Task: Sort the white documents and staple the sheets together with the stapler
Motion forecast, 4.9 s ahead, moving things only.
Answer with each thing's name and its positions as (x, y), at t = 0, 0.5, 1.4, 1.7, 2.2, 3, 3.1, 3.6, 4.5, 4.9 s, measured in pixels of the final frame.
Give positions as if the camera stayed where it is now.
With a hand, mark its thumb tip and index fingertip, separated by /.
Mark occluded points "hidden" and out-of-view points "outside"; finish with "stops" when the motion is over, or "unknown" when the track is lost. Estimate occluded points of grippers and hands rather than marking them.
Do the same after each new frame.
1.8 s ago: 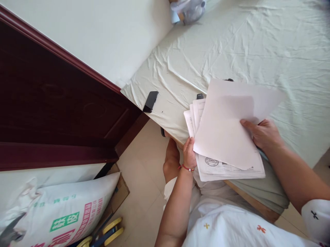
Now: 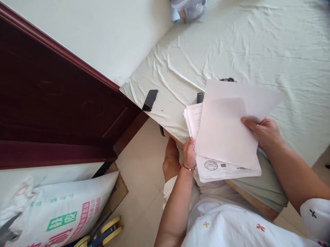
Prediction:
stack of white paper documents: (226, 130) (226, 131) (239, 125) (238, 132) (228, 131) (225, 132) (225, 132) (230, 130) (226, 137) (224, 139)
right hand: (239, 121)/(242, 121) (239, 121)/(242, 119) (253, 114)/(256, 113) (249, 116)/(251, 116) (242, 120)/(244, 119) (238, 121)/(239, 121) (238, 122)/(239, 121) (250, 115)/(251, 113) (236, 126)/(236, 125) (233, 128)/(233, 128)

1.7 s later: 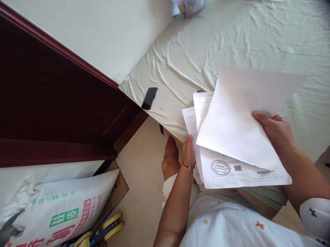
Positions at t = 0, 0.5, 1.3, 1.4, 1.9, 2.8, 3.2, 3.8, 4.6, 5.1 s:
stack of white paper documents: (238, 130) (227, 129) (225, 130) (225, 130) (230, 128) (226, 136) (223, 138) (221, 138) (234, 151) (234, 150)
left hand: (192, 133)/(197, 134) (192, 134)/(197, 134) (194, 135)/(198, 133) (193, 135)/(198, 134) (193, 135)/(197, 133) (194, 134)/(197, 137) (191, 134)/(198, 133) (195, 136)/(197, 135) (208, 144)/(216, 139) (204, 124)/(207, 121)
right hand: (250, 114)/(252, 115) (242, 118)/(244, 117) (238, 120)/(239, 119) (238, 120)/(239, 120) (251, 113)/(252, 111) (236, 124)/(236, 124) (233, 126)/(233, 127) (234, 123)/(236, 116) (214, 108)/(208, 110) (208, 113)/(202, 114)

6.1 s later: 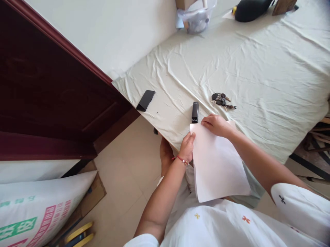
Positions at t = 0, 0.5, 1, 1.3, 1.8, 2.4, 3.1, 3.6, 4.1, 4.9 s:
stack of white paper documents: (218, 161) (217, 153) (217, 150) (218, 150) (217, 148) (219, 148) (218, 149) (217, 150) stops
left hand: (197, 132)/(198, 132) (197, 132)/(194, 132) (193, 133)/(196, 136) (193, 133)/(196, 136) (193, 133)/(196, 136) (193, 133)/(196, 136) (193, 132)/(197, 135) (193, 132)/(197, 135) (193, 133)/(196, 135) (191, 127)/(199, 117)
right hand: (203, 122)/(202, 126) (203, 118)/(202, 121) (206, 115)/(205, 120) (204, 116)/(204, 120) (234, 120)/(236, 120) (233, 120)/(230, 122) (204, 114)/(203, 116) (203, 116)/(202, 117) (204, 117)/(203, 119) (203, 117)/(203, 120)

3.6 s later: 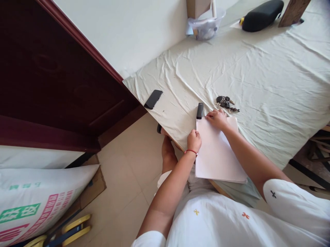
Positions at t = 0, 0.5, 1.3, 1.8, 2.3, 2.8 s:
stack of white paper documents: (219, 150) (219, 151) (219, 152) (218, 161) (215, 173) (209, 167)
left hand: (197, 131)/(200, 134) (196, 132)/(200, 135) (195, 126)/(203, 117) (195, 127)/(196, 117) (199, 171)/(201, 170) (195, 174)/(195, 170)
right hand: (207, 116)/(206, 117) (208, 117)/(207, 119) (206, 117)/(207, 120) (208, 123)/(207, 127) (203, 131)/(202, 133) (212, 131)/(211, 129)

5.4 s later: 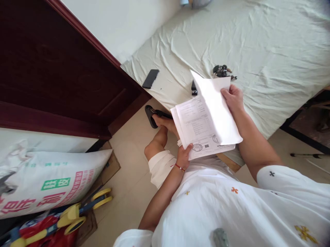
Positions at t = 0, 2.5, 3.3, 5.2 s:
stack of white paper documents: (206, 119) (211, 118) (206, 123) (213, 116)
right hand: (220, 90)/(223, 91) (228, 88)/(227, 91) (212, 103)/(213, 97) (226, 90)/(229, 86)

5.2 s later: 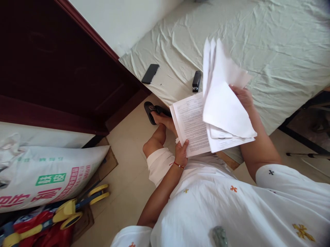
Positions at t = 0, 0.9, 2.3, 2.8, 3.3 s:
stack of white paper documents: (214, 113) (204, 120) (214, 113) (229, 116) (211, 113)
right hand: (228, 87)/(231, 83) (212, 102)/(215, 97) (234, 86)/(237, 83) unknown

